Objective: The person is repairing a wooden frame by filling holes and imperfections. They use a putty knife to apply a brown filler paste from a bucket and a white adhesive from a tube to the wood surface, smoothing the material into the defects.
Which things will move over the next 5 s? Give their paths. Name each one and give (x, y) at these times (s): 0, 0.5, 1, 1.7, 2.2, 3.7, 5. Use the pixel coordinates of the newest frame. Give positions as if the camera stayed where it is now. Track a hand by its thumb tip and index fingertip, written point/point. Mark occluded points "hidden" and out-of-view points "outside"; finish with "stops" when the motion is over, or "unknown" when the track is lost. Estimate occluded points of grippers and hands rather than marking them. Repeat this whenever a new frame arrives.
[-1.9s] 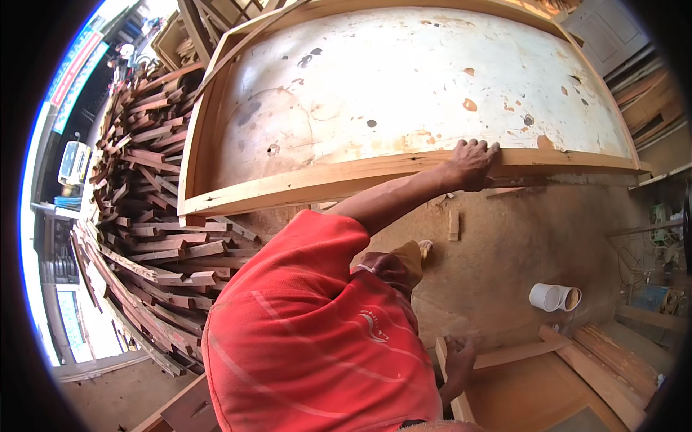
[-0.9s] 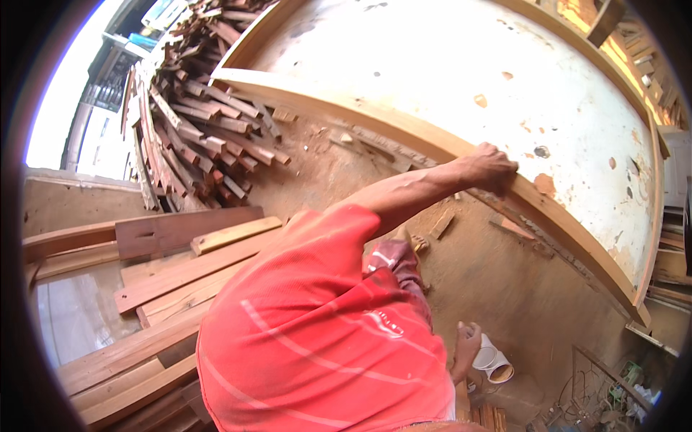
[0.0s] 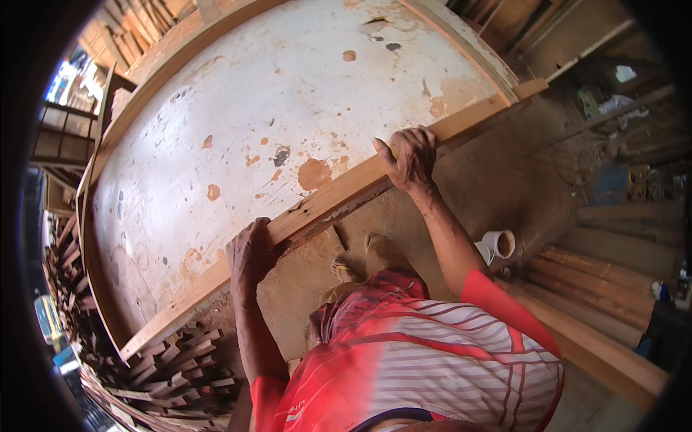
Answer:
large rectangular wooden frame: (232, 266) (232, 266) (232, 266) (286, 249) (290, 258) (285, 219) (285, 219)
left hand: (291, 243)/(272, 226) (288, 241)/(270, 223) (293, 250)/(244, 225) (294, 222)/(283, 235) (300, 238)/(287, 252) (256, 346)/(263, 342) (142, 353)/(139, 356)
right hand: (375, 143)/(394, 148) (381, 149)/(396, 146) (425, 38)/(432, 36) outside (397, 1)/(399, 3) (206, 309)/(182, 285) (196, 323)/(192, 302)

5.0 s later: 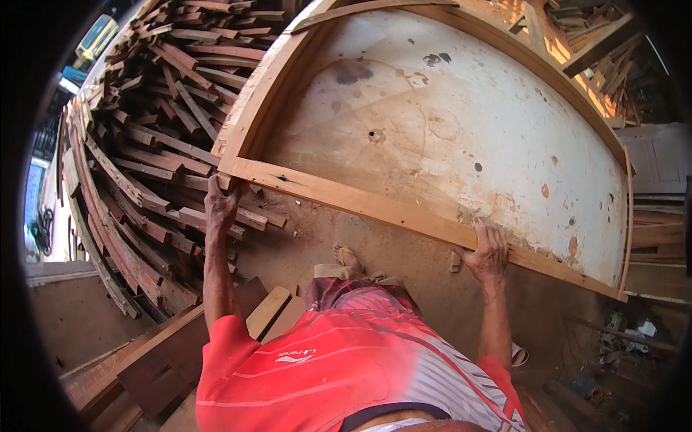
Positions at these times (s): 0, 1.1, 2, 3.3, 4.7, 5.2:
left hand: (242, 183)/(225, 179) (268, 204)/(261, 182) (494, 259)/(508, 249) (564, 275)/(569, 257) (566, 282)/(570, 265) (567, 283)/(570, 266)
right hand: (450, 245)/(476, 229) (396, 320)/(396, 325) (404, 364)/(396, 366) (479, 353)/(473, 358) (514, 329)/(507, 333) (513, 332)/(505, 337)

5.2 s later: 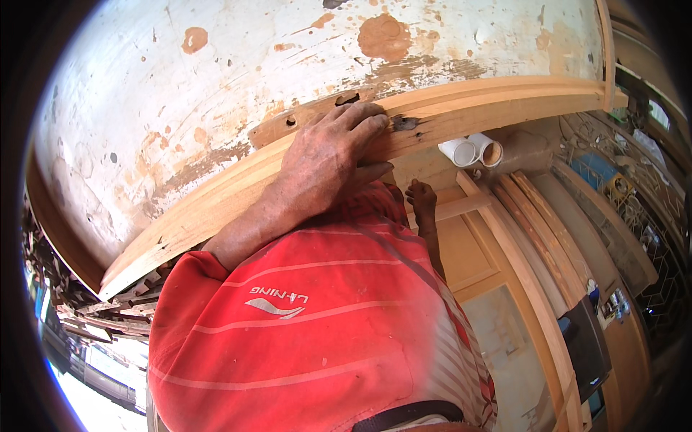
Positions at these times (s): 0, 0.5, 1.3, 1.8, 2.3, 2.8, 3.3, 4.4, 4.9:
white bucket with lid: (460, 151) (460, 151) (460, 151) (460, 151) (460, 151) (460, 151) (460, 151) (452, 145) (497, 177)
left hand: (383, 167)/(383, 121) (382, 166)/(387, 118) (383, 145)/(396, 111) (366, 149)/(378, 109) (353, 143)/(343, 97) (355, 129)/(329, 82) (377, 111)/(360, 60) (332, 76)/(276, 55) (438, 99)/(442, 73)
right hand: (413, 179)/(411, 183) (410, 176)/(408, 180) (417, 147)/(418, 150) (432, 126)/(432, 130) (422, 155)/(421, 160) (425, 160)/(423, 164) (448, 191)/(442, 198) (447, 157)/(447, 158) (506, 180)/(505, 175)

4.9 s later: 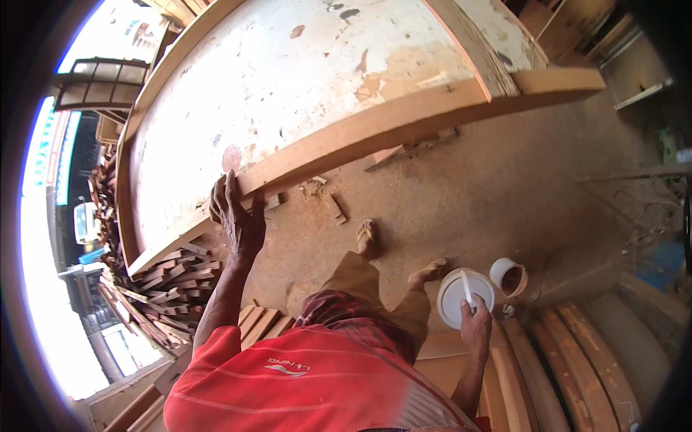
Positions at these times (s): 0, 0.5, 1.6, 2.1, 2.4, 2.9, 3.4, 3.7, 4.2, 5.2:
white bucket with lid: (465, 298) (295, 143) (255, 54) stops
open white bucket of brown filler: (508, 276) (508, 276) (508, 276) (508, 276) (508, 276) (499, 274) (411, 285) (244, 312) (154, 165) (172, 127)
left hand: (260, 190)/(231, 169) (290, 205)/(255, 170) (295, 202)/(257, 165) (303, 131)/(276, 109) (262, 130)/(240, 113) (322, 149)/(297, 122) (314, 222)/(298, 188) (288, 295)/(290, 285) (280, 298)/(284, 296) (157, 279)/(163, 276)

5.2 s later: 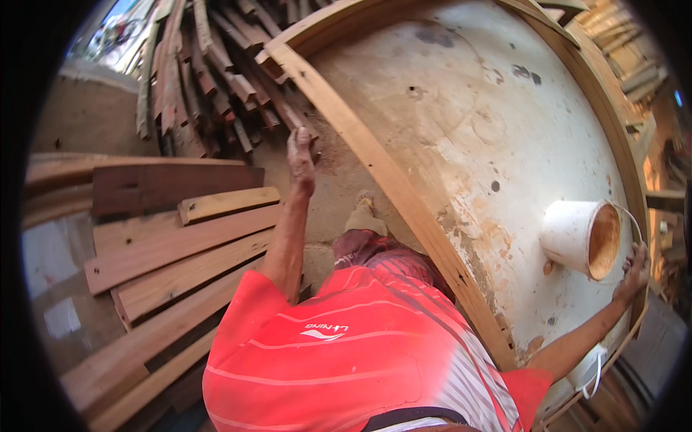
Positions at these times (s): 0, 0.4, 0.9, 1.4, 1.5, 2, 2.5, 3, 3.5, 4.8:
open white bucket of brown filler: (581, 238) (583, 239) (560, 203) stops
putty knife: hidden hidden hidden hidden hidden (540, 103) (331, 106) (334, 107) (331, 106) (325, 103)
left hand: (301, 138)/(302, 134) (314, 96)/(315, 97) (295, 101)/(304, 100) (316, 98)/(312, 94) (317, 97)/(311, 92) (300, 106)/(306, 113) (292, 54)/(289, 48) (291, 54)/(290, 48) (292, 56)/(291, 47) (282, 47)/(288, 44)
right hand: (641, 245)/(639, 239) (605, 260)/(610, 262) (570, 206)/(572, 192) (566, 218)/(564, 208) (569, 213)/(568, 201) (530, 126)/(532, 127) (325, 112)/(331, 118) (324, 109)/(329, 119) (322, 109)/(330, 115) (334, 113)/(328, 91)

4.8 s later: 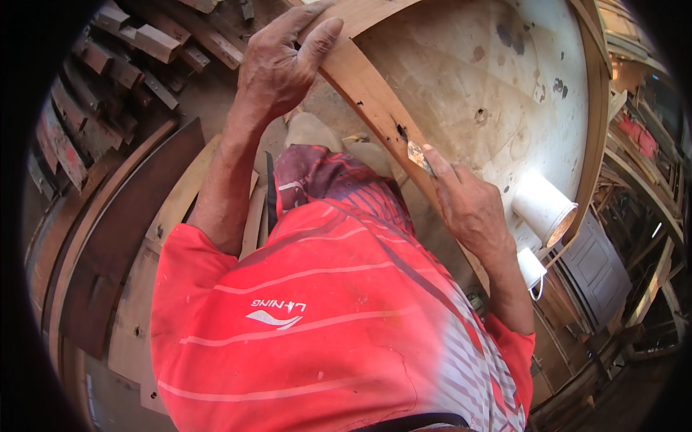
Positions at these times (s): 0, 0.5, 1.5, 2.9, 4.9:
putty knife: (423, 161) (421, 151) (436, 157) (400, 179) (459, 268)
left hand: (334, 20)/(333, 3) (336, 20)/(333, 5) (332, 16)/(332, 0) (330, 13)/outside (522, 228)/(534, 190)
right hand: (438, 186)/(431, 148) (441, 169)/(448, 162) (435, 178)/(446, 181) (416, 186)/(426, 181) (447, 276)/(452, 278)

